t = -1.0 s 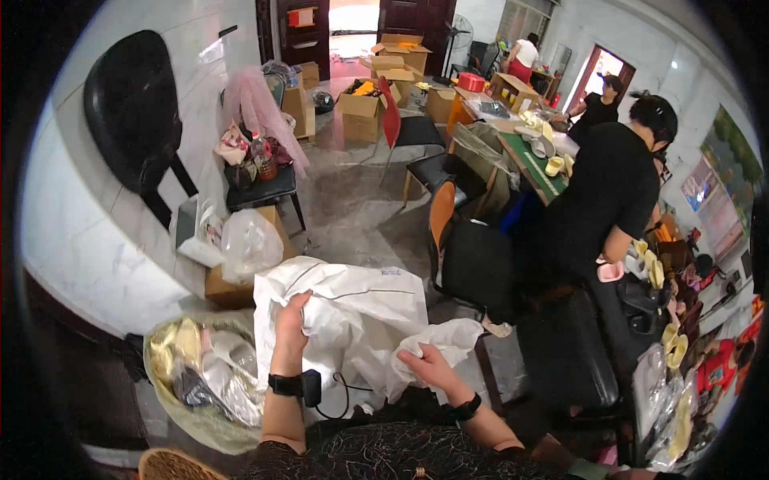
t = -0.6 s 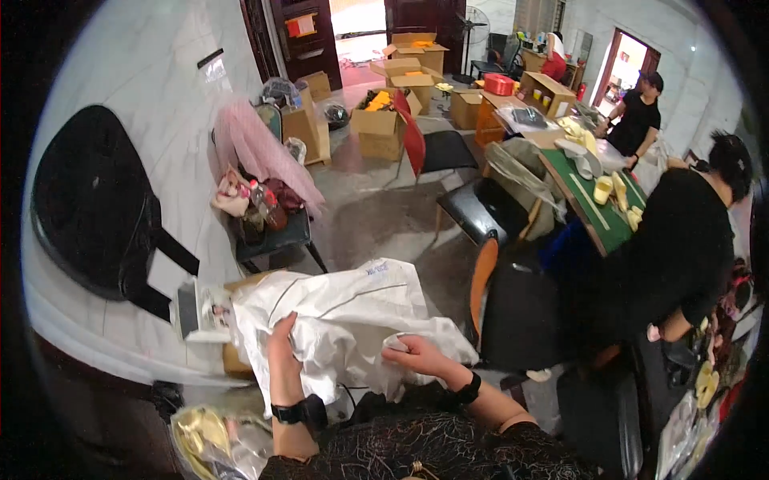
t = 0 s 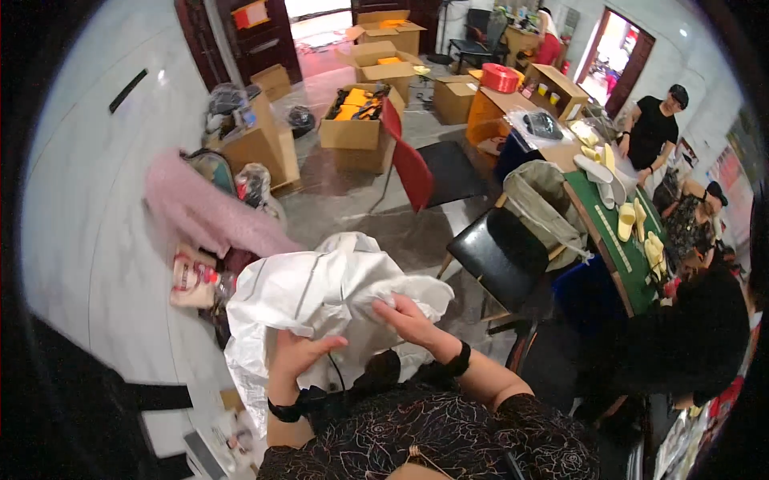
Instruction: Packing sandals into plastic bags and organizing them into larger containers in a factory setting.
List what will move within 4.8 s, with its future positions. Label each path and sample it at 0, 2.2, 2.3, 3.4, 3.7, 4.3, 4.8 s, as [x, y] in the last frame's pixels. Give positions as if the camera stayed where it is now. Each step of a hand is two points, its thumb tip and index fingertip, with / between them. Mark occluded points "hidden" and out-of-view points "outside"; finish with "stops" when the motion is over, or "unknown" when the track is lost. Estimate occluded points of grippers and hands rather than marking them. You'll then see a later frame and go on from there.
white woven sack: [324, 306] [415, 57] [428, 68] [457, 79] [454, 87] [465, 79] [476, 89]
chair with red backrest and black seat: [427, 172] [420, 142] [422, 145] [455, 91] [455, 91] [455, 91] hidden
left hand: [340, 331]/[317, 297] [398, 34]/[399, 31] [417, 38]/[420, 38] [452, 61]/[457, 65] [441, 69]/[439, 68] [462, 77]/[471, 71] [472, 84]/[478, 82]
right hand: [376, 306]/[367, 308] [382, 153]/[391, 146] [382, 155]/[390, 149] [449, 104]/[454, 108] [470, 99]/[470, 103] [484, 81]/[485, 85] [501, 96]/[503, 98]

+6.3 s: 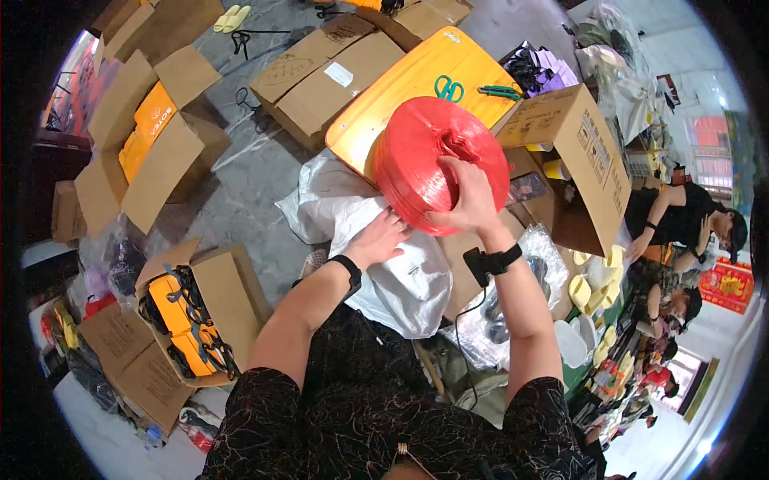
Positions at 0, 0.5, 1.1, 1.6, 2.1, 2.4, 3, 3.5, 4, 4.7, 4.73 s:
white woven sack: [379, 258] [371, 257] [362, 261] [358, 265] [355, 268] [360, 276] [358, 260] [384, 270] [365, 263] [356, 256] [361, 252]
roll of red plastic twine: [440, 166] [430, 179] [428, 193] [419, 195] [423, 194] [416, 193] [451, 180] [430, 188] [439, 190] stops
left hand: [402, 253]/[411, 227] [401, 220]/[404, 204] [364, 247]/[368, 230] [362, 217]/[361, 205] [372, 190]/[375, 195] [371, 195]/[377, 195] [401, 142]/[386, 166] [368, 184]/[368, 181] [312, 300]/[342, 262] [309, 278]/[302, 245] [309, 276]/[304, 243]
right hand: [434, 212]/[446, 160] [433, 236]/[449, 188] [411, 257]/[424, 218] [397, 276]/[419, 265] [410, 262]/[411, 262] [405, 259]/[406, 265] [437, 223]/[435, 226] [465, 228]/[471, 228] [357, 300]/[361, 290] [345, 295]/[356, 293] [345, 294]/[356, 290]

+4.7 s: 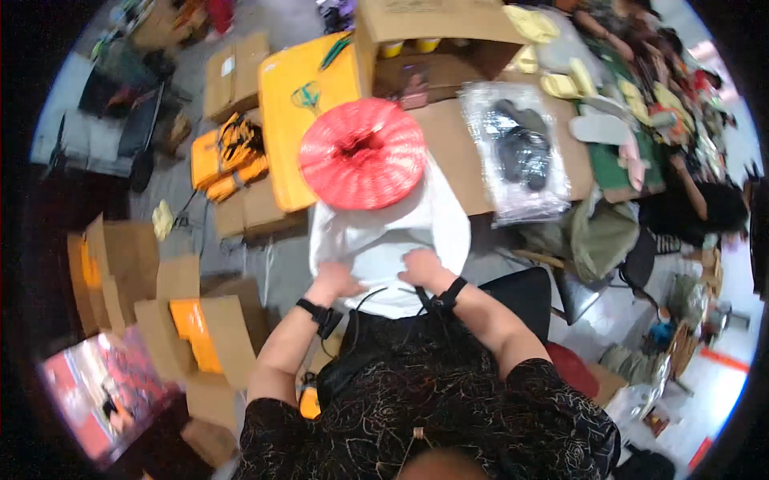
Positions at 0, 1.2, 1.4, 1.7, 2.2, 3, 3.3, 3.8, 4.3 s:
chair with red backrest and black seat: [531, 324] [531, 324] [531, 324] [531, 324] [531, 324] [506, 322] [504, 297] stops
left hand: [368, 291]/[345, 276] [463, 200]/[451, 184] [485, 184]/[480, 167] [504, 205]/[509, 189] [536, 327]/[544, 311] [549, 403]/[555, 386] [559, 431]/[566, 416] [581, 451]/[584, 436] [643, 392]/[645, 381]
right hand: [402, 276]/[408, 265] [515, 273]/[514, 274] [544, 260]/[542, 261] [532, 337]/[532, 336] [523, 436]/[521, 448] [534, 410]/[541, 400] [536, 403]/[534, 393] [553, 407]/[549, 401] [604, 398]/[601, 395]

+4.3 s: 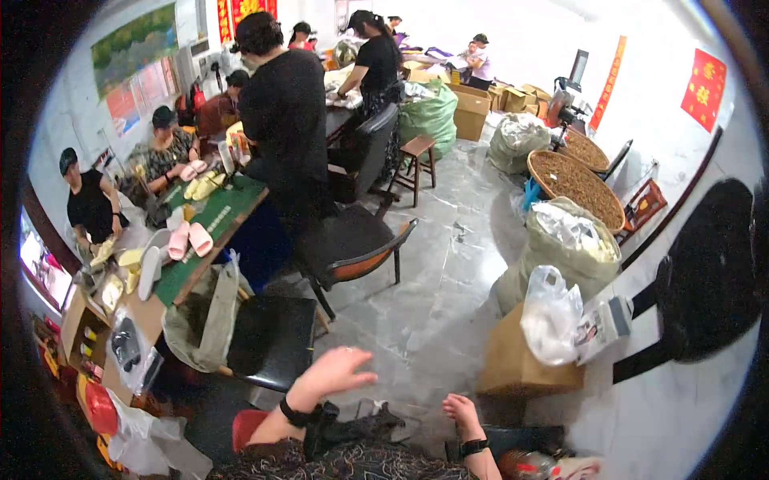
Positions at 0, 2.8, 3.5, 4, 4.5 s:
stack of clear plastic bags: hidden [337, 95] [333, 79] [360, 70] [356, 103]
right hand: [449, 397]/[446, 395] [346, 110]/[345, 108] [352, 80]/[351, 86] [360, 83]/[363, 91] [378, 91]/[374, 97]

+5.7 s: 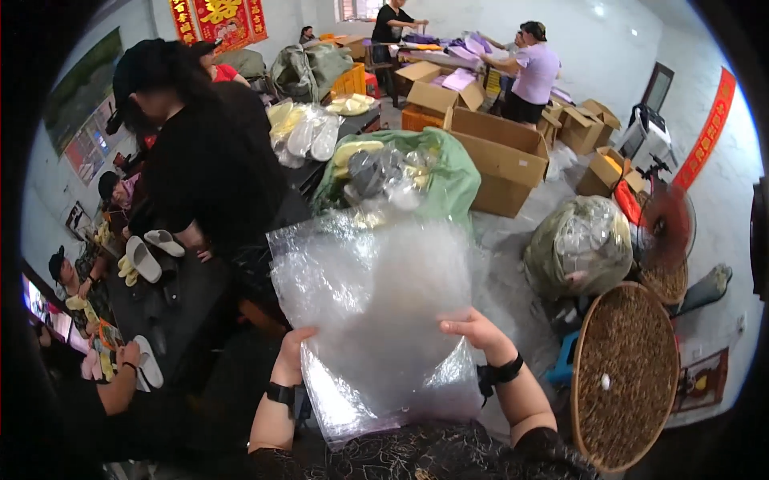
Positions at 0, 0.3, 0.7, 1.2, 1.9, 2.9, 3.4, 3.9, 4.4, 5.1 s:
stack of clear plastic bags: [379, 322] [440, 252] [429, 184] [382, 138] [443, 105] [415, 92] [415, 83] [419, 86] [416, 85] [408, 81]
left hand: [309, 330]/[330, 325] [381, 286]/[390, 277] [390, 225]/[388, 224] [387, 174]/[383, 177] [492, 156]/[477, 164] [473, 121]/[468, 134] [467, 111]/[457, 125] [476, 112]/[473, 127] [468, 112]/[465, 123] [458, 105]/[454, 117]
right hand: [440, 328]/[429, 313] [492, 251]/[480, 251] [474, 167]/[463, 169] [460, 106]/[457, 109] [394, 76]/[390, 79] [336, 98]/[336, 101] [336, 95]/[335, 99] [332, 103]/[332, 105] [331, 106]/[331, 108] [324, 103]/[323, 106]

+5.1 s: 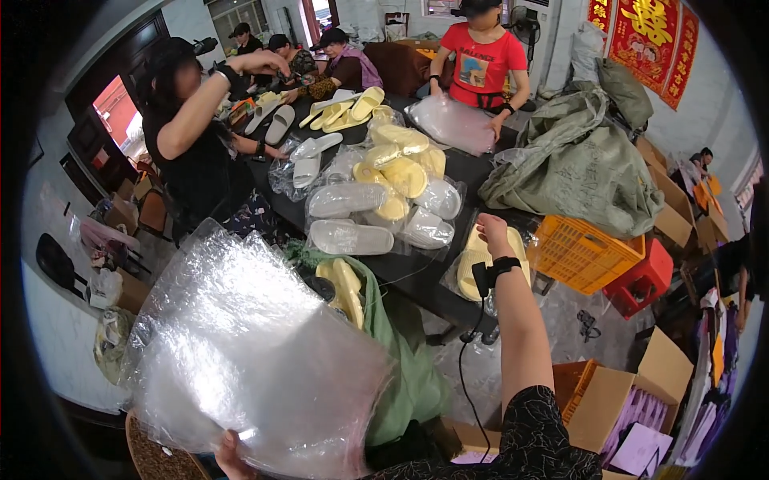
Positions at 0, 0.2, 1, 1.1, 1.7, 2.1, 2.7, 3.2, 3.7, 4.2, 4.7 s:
stack of clear plastic bags: [255, 358] [256, 362] [239, 378] [236, 379] [231, 366] [240, 354] [183, 368] [186, 382] [118, 333] [112, 317] [89, 289]
stack of clear plastic bags: [452, 122] [452, 122] [442, 127] [439, 129] [418, 187] [475, 224] [329, 240] [260, 336] [234, 330] [176, 351] [146, 311]
left hand: [222, 430]/[234, 421] [235, 449]/[232, 430] [225, 460]/[225, 452] [222, 465]/[223, 458] [219, 457]/[207, 438] [208, 400]/[221, 398] [211, 357]/[210, 341] [162, 378]/[163, 366] [120, 367]/[123, 362] [110, 341]/[112, 338] [90, 303]/[92, 302]
right hand: [479, 213]/[478, 215] [476, 204]/[475, 208] [499, 102]/[539, 102] [494, 100]/[535, 101] [490, 150]/[482, 149] [509, 206]/[496, 198] [176, 320]/[179, 302] [190, 341]/[195, 336] [132, 339]/[132, 332] [100, 319]/[98, 321] [88, 265]/[88, 268]

